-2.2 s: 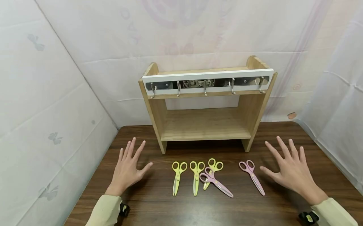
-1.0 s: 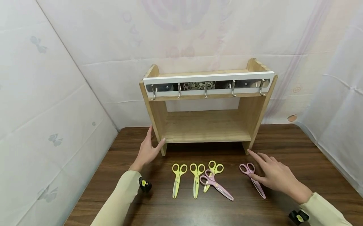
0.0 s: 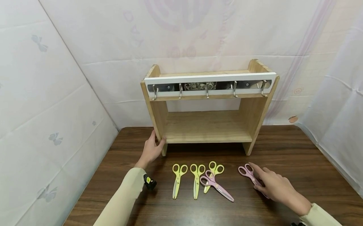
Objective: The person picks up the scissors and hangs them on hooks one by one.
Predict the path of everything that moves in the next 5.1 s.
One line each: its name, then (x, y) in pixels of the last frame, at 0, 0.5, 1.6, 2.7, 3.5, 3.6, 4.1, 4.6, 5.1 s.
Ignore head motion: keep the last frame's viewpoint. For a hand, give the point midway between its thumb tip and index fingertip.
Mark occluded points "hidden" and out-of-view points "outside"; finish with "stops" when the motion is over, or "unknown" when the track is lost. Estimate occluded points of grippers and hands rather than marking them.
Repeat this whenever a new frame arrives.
pink scissors: (253, 178) (252, 178) (254, 176) (266, 121) (266, 109) (265, 109) (263, 110) (260, 111) (258, 111)
right hand: (247, 176) (254, 184) (258, 183) (264, 123) (264, 112) (264, 113) (261, 114) (257, 116) (254, 117)

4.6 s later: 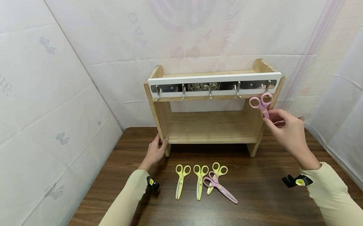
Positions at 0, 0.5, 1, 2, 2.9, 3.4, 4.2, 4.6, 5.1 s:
right hand: (262, 116) (258, 118) (258, 117) (261, 130) (230, 161) (221, 174) (218, 185) (220, 192) (221, 192)

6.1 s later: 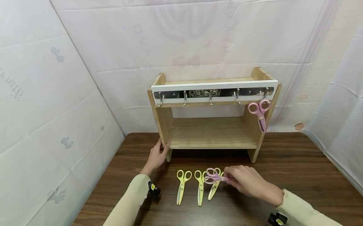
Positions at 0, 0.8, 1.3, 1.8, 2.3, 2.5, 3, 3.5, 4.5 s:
pink scissors: (221, 179) (228, 143) (236, 122) (238, 116) (237, 117) stops
right hand: (223, 183) (230, 147) (236, 128) (236, 123) (234, 125) (233, 125) (233, 125) stops

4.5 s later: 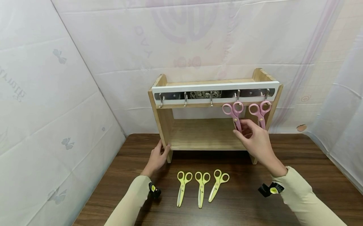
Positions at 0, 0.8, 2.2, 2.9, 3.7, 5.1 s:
yellow scissors: (217, 185) (217, 185) (217, 184) (218, 186) (225, 181) (226, 180)
right hand: (231, 128) (235, 137) (208, 186) (209, 194) (226, 187) (231, 189)

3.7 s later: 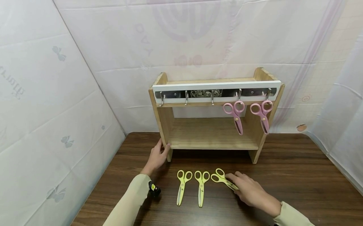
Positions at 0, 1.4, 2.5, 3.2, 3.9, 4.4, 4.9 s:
yellow scissors: (225, 181) (226, 179) (223, 153) (217, 129) (215, 119) stops
right hand: (225, 186) (231, 188) (229, 158) (222, 135) (217, 128) stops

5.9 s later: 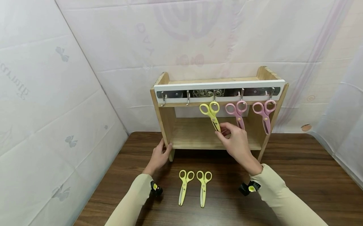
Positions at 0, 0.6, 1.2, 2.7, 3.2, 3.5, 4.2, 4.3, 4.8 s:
right hand: (212, 130) (212, 131) (211, 131) (197, 184) (194, 188) (194, 189) (203, 189) (207, 189) (214, 191)

